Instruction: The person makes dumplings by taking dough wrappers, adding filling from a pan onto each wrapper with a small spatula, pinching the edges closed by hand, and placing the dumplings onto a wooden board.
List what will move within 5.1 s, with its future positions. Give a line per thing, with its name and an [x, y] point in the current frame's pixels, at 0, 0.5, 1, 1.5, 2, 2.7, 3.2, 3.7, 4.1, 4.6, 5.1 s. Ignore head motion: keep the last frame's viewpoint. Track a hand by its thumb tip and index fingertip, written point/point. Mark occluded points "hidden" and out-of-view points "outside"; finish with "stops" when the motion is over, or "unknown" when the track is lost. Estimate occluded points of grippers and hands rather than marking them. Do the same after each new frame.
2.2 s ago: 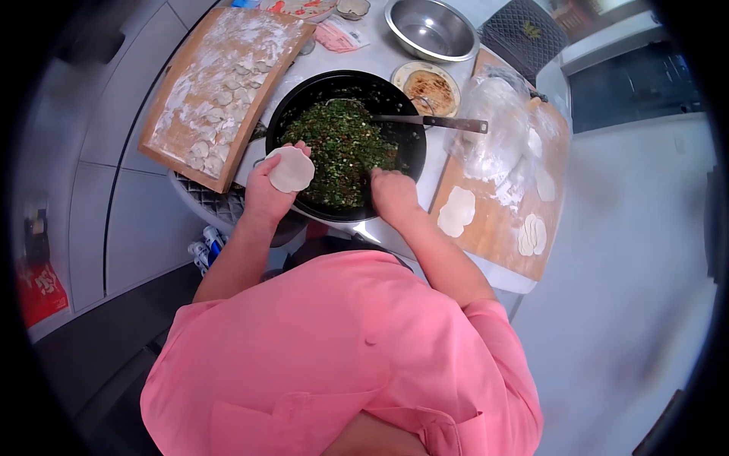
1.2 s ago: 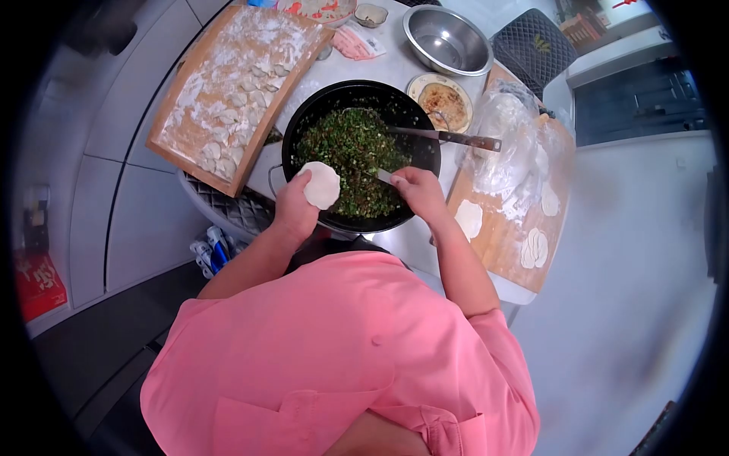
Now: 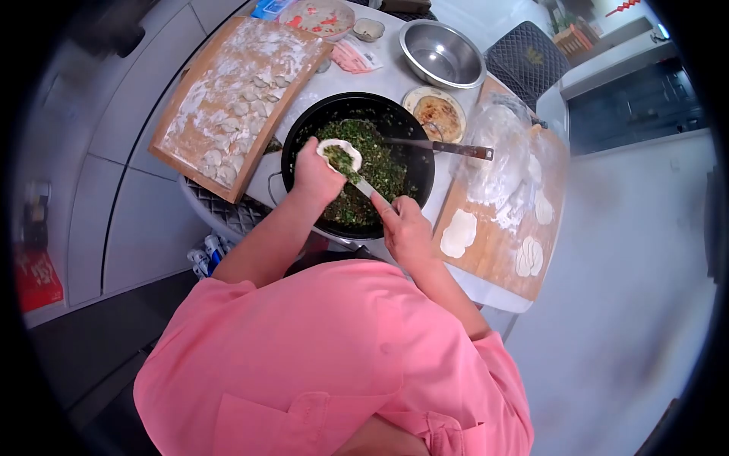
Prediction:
small metal spatula: [363, 186] hidden hidden hidden hidden hidden hidden [392, 213] stops
white dumpling wrapper: [339, 157] [359, 183] [375, 205] [390, 212] [375, 213] [375, 236] [357, 194] [279, 59] [293, 62] [291, 55] hidden
left hand: [317, 139]/[343, 134] [335, 150]/[366, 149] [381, 199]/[389, 197] [374, 210]/[388, 207] [382, 217]/[394, 190] [378, 211]/[409, 207] [352, 188]/[360, 179] [286, 61]/[288, 61] [293, 66]/[299, 63] [289, 59]/[294, 47] [306, 94]/[313, 80]
right hand: [391, 220]/[376, 197] [374, 208]/[377, 199] [382, 198]/[383, 193] [372, 212]/[364, 200] [393, 189]/[366, 220] [381, 215]/[367, 220] [343, 212]/[351, 178] [417, 195]/[413, 189] [429, 199]/[420, 198] [479, 236]/[478, 235] [475, 223]/[478, 222]

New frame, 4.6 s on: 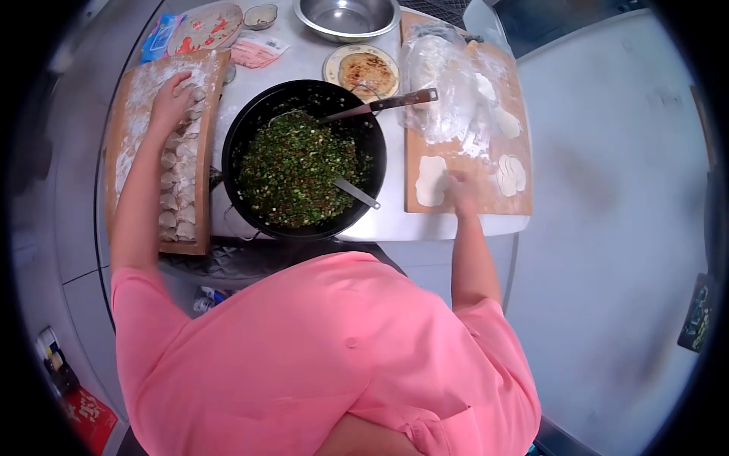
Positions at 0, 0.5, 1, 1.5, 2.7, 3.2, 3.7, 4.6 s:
small metal spatula: [357, 193] [357, 193] [357, 193] [357, 193] [357, 193] [350, 189] [343, 185] hidden
white dumpling wrapper: [432, 172] [432, 172] [444, 168] [460, 164] [470, 184] [440, 182] [253, 195] [234, 232]
left hand: [189, 90]/[190, 75] [216, 124]/[217, 105] [316, 143]/[324, 126] [402, 175]/[408, 163] [438, 185]/[442, 172] [449, 162]/[456, 165] [240, 188]/[252, 172] [220, 227]/[232, 211]
right hand: [452, 177]/[452, 175] [443, 164]/[447, 162] [457, 164]/[457, 159] [474, 161]/[470, 158] [490, 182]/[486, 177] [451, 158]/[442, 148] [350, 194]/[350, 182] [355, 188]/[355, 187]

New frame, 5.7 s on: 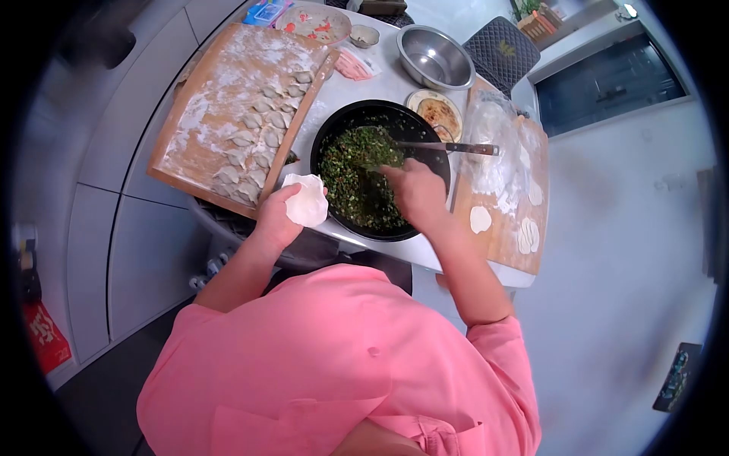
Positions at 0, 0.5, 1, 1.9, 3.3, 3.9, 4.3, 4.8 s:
small metal spatula: [374, 169] hidden hidden hidden hidden hidden [422, 194] [395, 191]
white dumpling wrapper: [305, 199] [305, 200] [307, 201] [307, 202] [308, 204] [307, 203] [305, 200] [321, 198]
left hand: [297, 185]/[312, 178] [298, 183]/[314, 178] [298, 187]/[316, 182] [300, 190]/[316, 184] [299, 189]/[315, 181] [299, 189]/[314, 182] [295, 185]/[314, 180] [311, 182]/[329, 177]
right hand: [399, 184]/[388, 170] [377, 206]/[378, 203] [373, 227]/[373, 224] [416, 214]/[417, 216] [413, 196]/[409, 190] [413, 204]/[411, 203] [440, 201]/[437, 198] [406, 196]/[400, 195]

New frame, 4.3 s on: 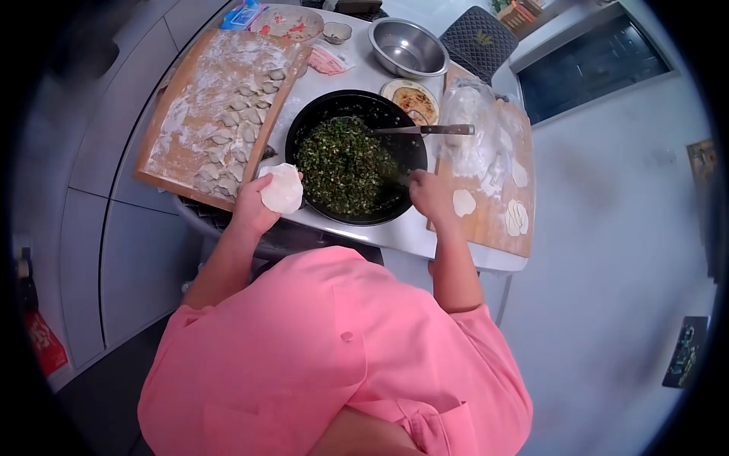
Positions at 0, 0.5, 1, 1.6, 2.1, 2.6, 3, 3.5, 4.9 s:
small metal spatula: [400, 178] [373, 177] [360, 169] [354, 160] [361, 164] [356, 174] [354, 185] [359, 174] [336, 172]
white dumpling wrapper: [281, 188] [296, 184] [306, 182] [341, 153] [336, 163] [326, 167] [334, 175] [310, 172] [322, 153]
left hand: [271, 173]/[289, 168] [285, 169]/[303, 164] [297, 168]/[306, 161] [323, 136]/[343, 132] [318, 141]/[338, 138] [318, 153]/[334, 149] [325, 154]/[345, 157] [297, 152]/[316, 151] [310, 141]/[326, 140]
right hand: [416, 181]/[413, 178] [383, 179]/[377, 180] [369, 172]/[362, 170] [369, 189]/[363, 165] [380, 180]/[375, 167] [390, 188]/[381, 181] [386, 194]/[375, 191] [375, 177]/[369, 175] [361, 203]/[349, 183]

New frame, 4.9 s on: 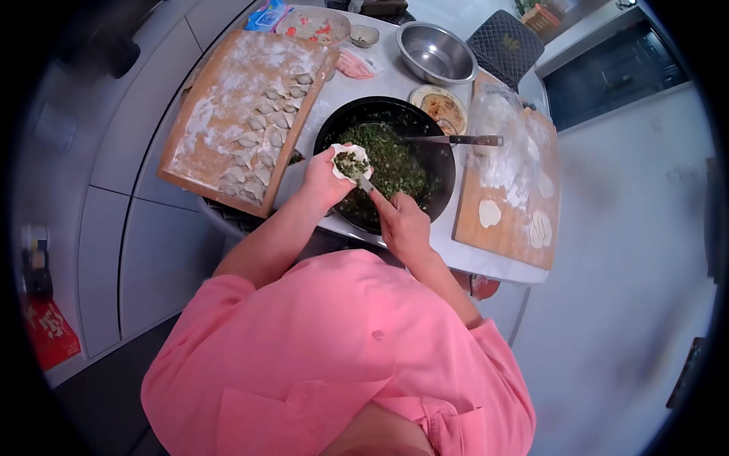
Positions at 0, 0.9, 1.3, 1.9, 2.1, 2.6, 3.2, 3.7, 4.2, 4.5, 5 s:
white dumpling wrapper: [351, 163] [356, 178] [375, 190] [379, 195] [385, 191] [373, 192] [372, 211] [367, 225] [364, 204] stops
left hand: [339, 150]/[355, 149] [337, 146]/[366, 153] [381, 187]/[391, 186] [368, 179]/[392, 182] [369, 182]/[392, 179] [378, 191]/[398, 179] [376, 185]/[400, 184] [374, 201]/[397, 196] [375, 203]/[391, 192] [364, 199]/[376, 195] [352, 198]/[367, 192]
right hand: [388, 215]/[378, 195] [390, 209]/[396, 193] [386, 193]/[390, 189] [379, 210]/[375, 192] [373, 200]/[368, 185] [389, 180]/[368, 210] [390, 188]/[364, 217] [381, 203]/[362, 208] [380, 190]/[362, 214] [357, 209]/[366, 220] [349, 209]/[352, 206]

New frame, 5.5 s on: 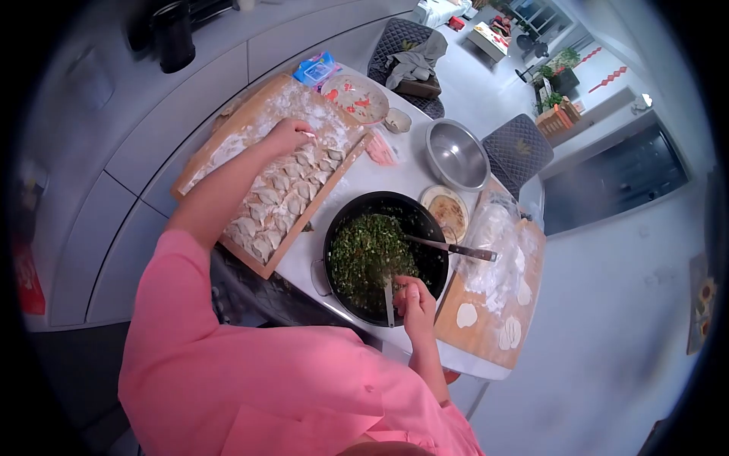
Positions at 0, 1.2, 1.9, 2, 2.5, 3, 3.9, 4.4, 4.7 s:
white dumpling wrapper: [466, 316] [466, 316] [466, 314] [465, 314] [461, 290] [400, 286] [385, 285] [386, 276] [379, 280]
white dumpling wrapper: hidden hidden [468, 314] [467, 313] [463, 288] [403, 282] [406, 286] [471, 300] [474, 314]
left hand: [311, 141]/[313, 138] [306, 141]/[314, 135] [318, 162]/[324, 155] [322, 175]/[329, 167] [400, 282]/[415, 264] [389, 301]/[395, 278] [370, 266]/[379, 268] [375, 267]/[389, 260] [374, 274]/[383, 259]
right hand: [408, 285]/[397, 281] [494, 311]/[486, 309] [476, 320]/[475, 323] [468, 318]/[468, 321] [475, 291]/[476, 290] [400, 288]/[400, 284] [419, 292]/[420, 281] [482, 304]/[485, 293] [463, 327]/[461, 326]

